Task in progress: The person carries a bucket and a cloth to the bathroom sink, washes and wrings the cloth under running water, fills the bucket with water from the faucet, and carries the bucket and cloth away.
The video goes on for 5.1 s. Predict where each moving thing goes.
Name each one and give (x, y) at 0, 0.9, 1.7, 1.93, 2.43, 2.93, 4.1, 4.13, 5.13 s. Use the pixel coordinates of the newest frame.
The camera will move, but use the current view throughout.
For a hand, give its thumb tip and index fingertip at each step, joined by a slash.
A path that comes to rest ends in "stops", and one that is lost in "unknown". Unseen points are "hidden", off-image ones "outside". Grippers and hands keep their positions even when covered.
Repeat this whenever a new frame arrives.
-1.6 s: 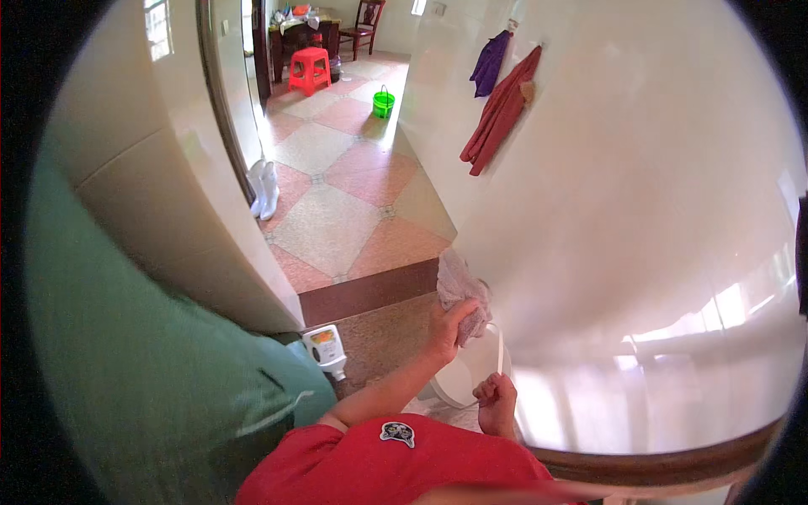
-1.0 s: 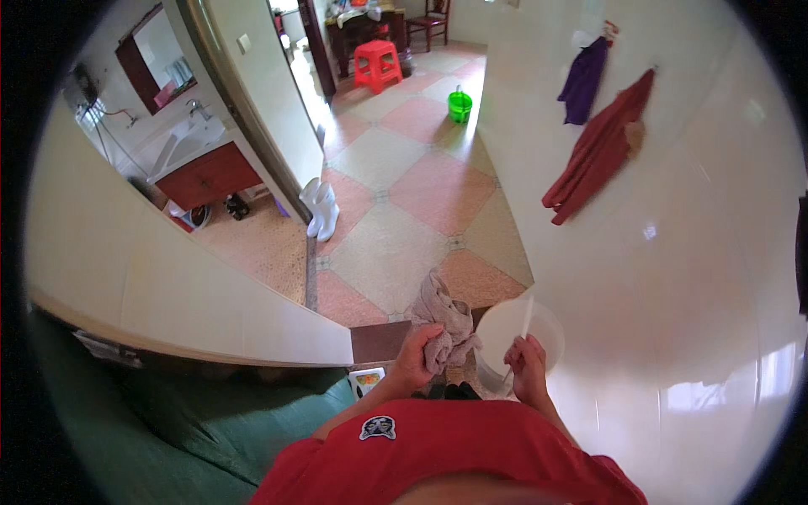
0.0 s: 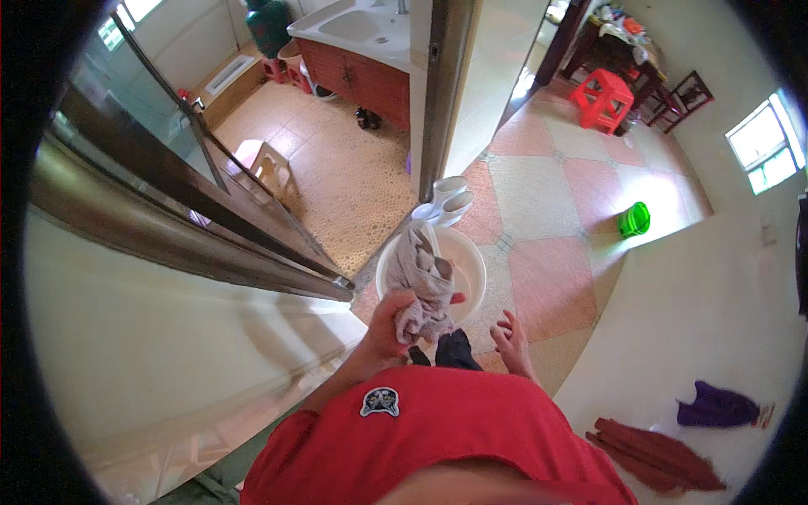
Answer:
white plastic bucket: (437, 275) (346, 152) (312, 107) (292, 75) (331, 10) (348, 6) stops
grayish-pink cloth: (420, 285) (284, 148) (258, 117) (246, 97) (264, 50) (320, 31) (380, 53) (382, 57) (381, 30)
left hand: (411, 291)/(441, 271) (273, 145)/(280, 138) (257, 117)/(258, 116) (245, 96)/(249, 98) (253, 50)/(266, 49) (314, 29)/(325, 34) (368, 47)/(373, 43) (372, 48)/(376, 45) (371, 37)/(378, 32)
right hand: (493, 325)/(503, 309) (380, 155)/(381, 151) (337, 106)/(341, 104) (317, 73)/(321, 71) (342, 16)/(345, 15) (357, 8)/(365, 12) (399, 54)/(404, 57) (403, 59)/(407, 62) (396, 19)/(397, 16)

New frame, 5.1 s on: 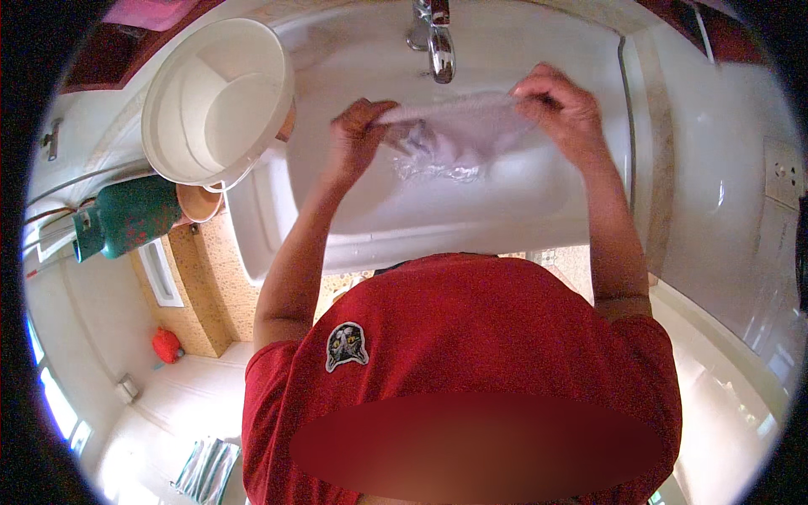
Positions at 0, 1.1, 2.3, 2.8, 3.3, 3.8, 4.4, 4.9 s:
grayish-pink cloth: (452, 129) (411, 144) (426, 137) (378, 166) (421, 128) (428, 129) (410, 140) (387, 164)
left hand: (391, 128)/(399, 109) (385, 147)/(391, 148) (382, 159)/(369, 149) (362, 143)/(382, 146) (375, 149)/(353, 138) (363, 157)/(334, 145) (392, 153)/(398, 154) (404, 157)/(405, 141)
right hand: (518, 107)/(516, 97) (425, 142)/(437, 115) (466, 125)/(472, 107) (353, 205)/(355, 185) (480, 95)/(479, 99) (482, 99)/(490, 90) (410, 152)/(423, 142) (385, 149)/(386, 139)

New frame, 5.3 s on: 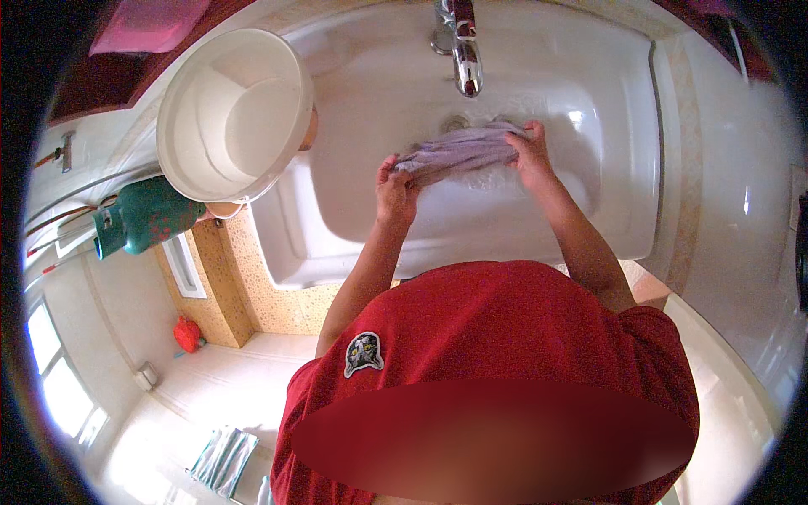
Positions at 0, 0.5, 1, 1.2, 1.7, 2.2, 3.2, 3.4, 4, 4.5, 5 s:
grayish-pink cloth: (460, 150) (457, 152) (486, 130) (508, 116) (463, 129) (447, 146) (398, 183) (395, 184) (485, 139) (512, 141) (496, 138)
left hand: (411, 166)/(403, 152) (442, 136)/(444, 117) (435, 140)/(432, 128) (433, 130)/(431, 112) (433, 165)/(435, 147) (407, 152)/(441, 149) (355, 175)/(400, 163) (353, 175)/(397, 161) (437, 126)/(502, 115) (528, 157)/(533, 161) (512, 154)/(515, 161)
right hand: (508, 131)/(518, 128) (490, 142)/(494, 130) (543, 111)/(546, 103) (600, 96)/(608, 79) (505, 144)/(504, 135) (415, 193)/(413, 185) (460, 138)/(463, 136) (457, 139)/(461, 138) (511, 131)/(482, 112) (492, 112)/(497, 101) (500, 94)/(499, 78)

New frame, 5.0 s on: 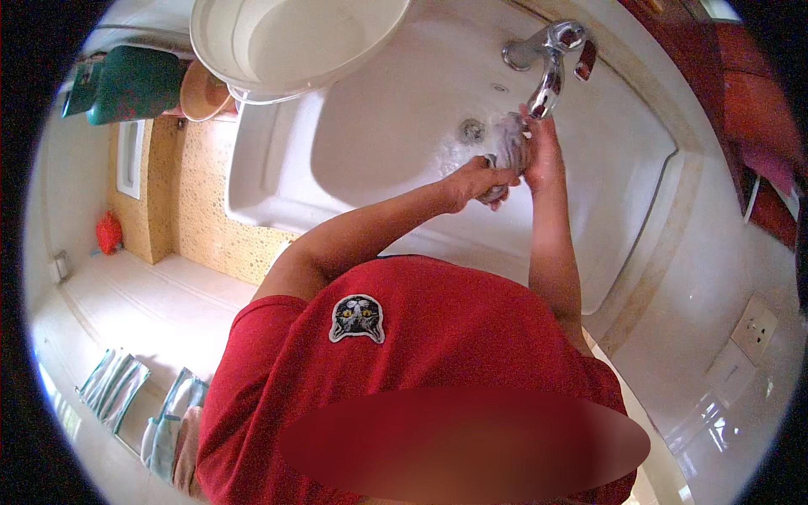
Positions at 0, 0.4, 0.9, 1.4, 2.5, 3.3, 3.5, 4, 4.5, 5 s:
white plastic bucket: (297, 37) (297, 37) (297, 37) (297, 37) (361, 91) (517, 131) (513, 140) (513, 140) (516, 135) (491, 143)
grayish-pink cloth: (506, 154) (538, 189) (508, 170) (468, 145) (205, 153) (455, 225) (451, 231) (446, 227) (315, 127) (294, 121)
chrome faucet lever: (585, 53) (585, 53) (585, 53) (585, 53) (585, 53) (585, 37) (574, 38) (550, 39) (556, 36) (561, 34)
left hand: (517, 175)/(514, 182) (537, 175)/(560, 184) (519, 193)/(508, 181) (465, 158)/(454, 138) (314, 173)/(285, 83) (446, 194)/(470, 189) (443, 203)/(465, 196) (440, 199)/(458, 185) (345, 139)/(336, 122) (318, 124)/(314, 114)
right hand: (531, 117)/(533, 103) (592, 151)/(580, 127) (513, 131)/(518, 122) (480, 116)/(489, 111) (373, 159)/(391, 135) (571, 98)/(596, 67) (548, 46)/(555, 22) (556, 90)/(567, 68) (484, 204)/(488, 186) (489, 188)/(497, 163)

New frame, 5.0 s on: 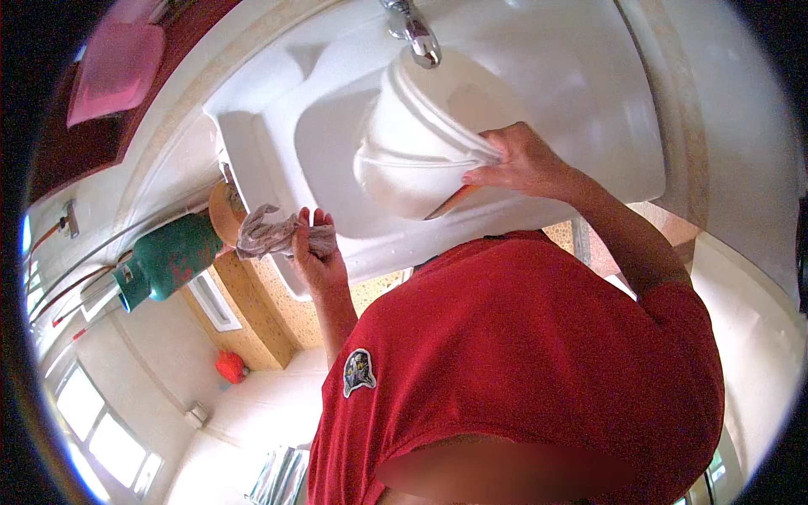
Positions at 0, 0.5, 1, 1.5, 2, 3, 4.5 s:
white plastic bucket: (436, 136) (367, 176) (440, 133) (428, 121) (427, 128) (435, 126) (439, 121)
grayish-pink cloth: (283, 235) (236, 265) (238, 268) (261, 242) (261, 237) (270, 235) (258, 245)
left hand: (300, 225)/(296, 216) (252, 250)/(250, 239) (248, 255)/(248, 246) (275, 232)/(275, 222) (276, 228)/(274, 220) (285, 226)/(285, 219) (268, 236)/(269, 229)
right hand: (465, 180)/(463, 146) (460, 152)/(436, 136) (451, 205)/(452, 177) (470, 194)/(468, 182) (474, 203)/(468, 186) (446, 178)/(452, 151) (479, 196)/(481, 191)

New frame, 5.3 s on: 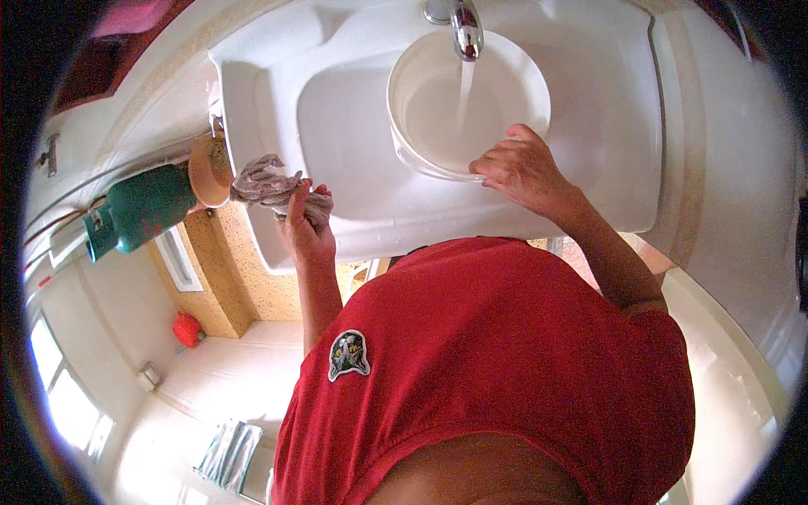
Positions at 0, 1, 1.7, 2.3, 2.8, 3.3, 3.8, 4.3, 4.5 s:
grayish-pink cloth: (279, 189) (353, 147) (336, 115) (351, 106) (428, 106) (437, 97) stops
left hand: (304, 185)/(295, 180) (345, 169)/(331, 147) (340, 195)/(320, 150) (403, 179)/(365, 141) (458, 125)/(443, 97) (431, 94)/(427, 76) (310, 161)/(305, 154) (317, 195)/(320, 188) (331, 211)/(333, 204)
right hand: (490, 181)/(482, 171) (576, 207)/(586, 188) (574, 204)/(582, 188) (576, 192)/(582, 178) (572, 191)/(575, 183) stops

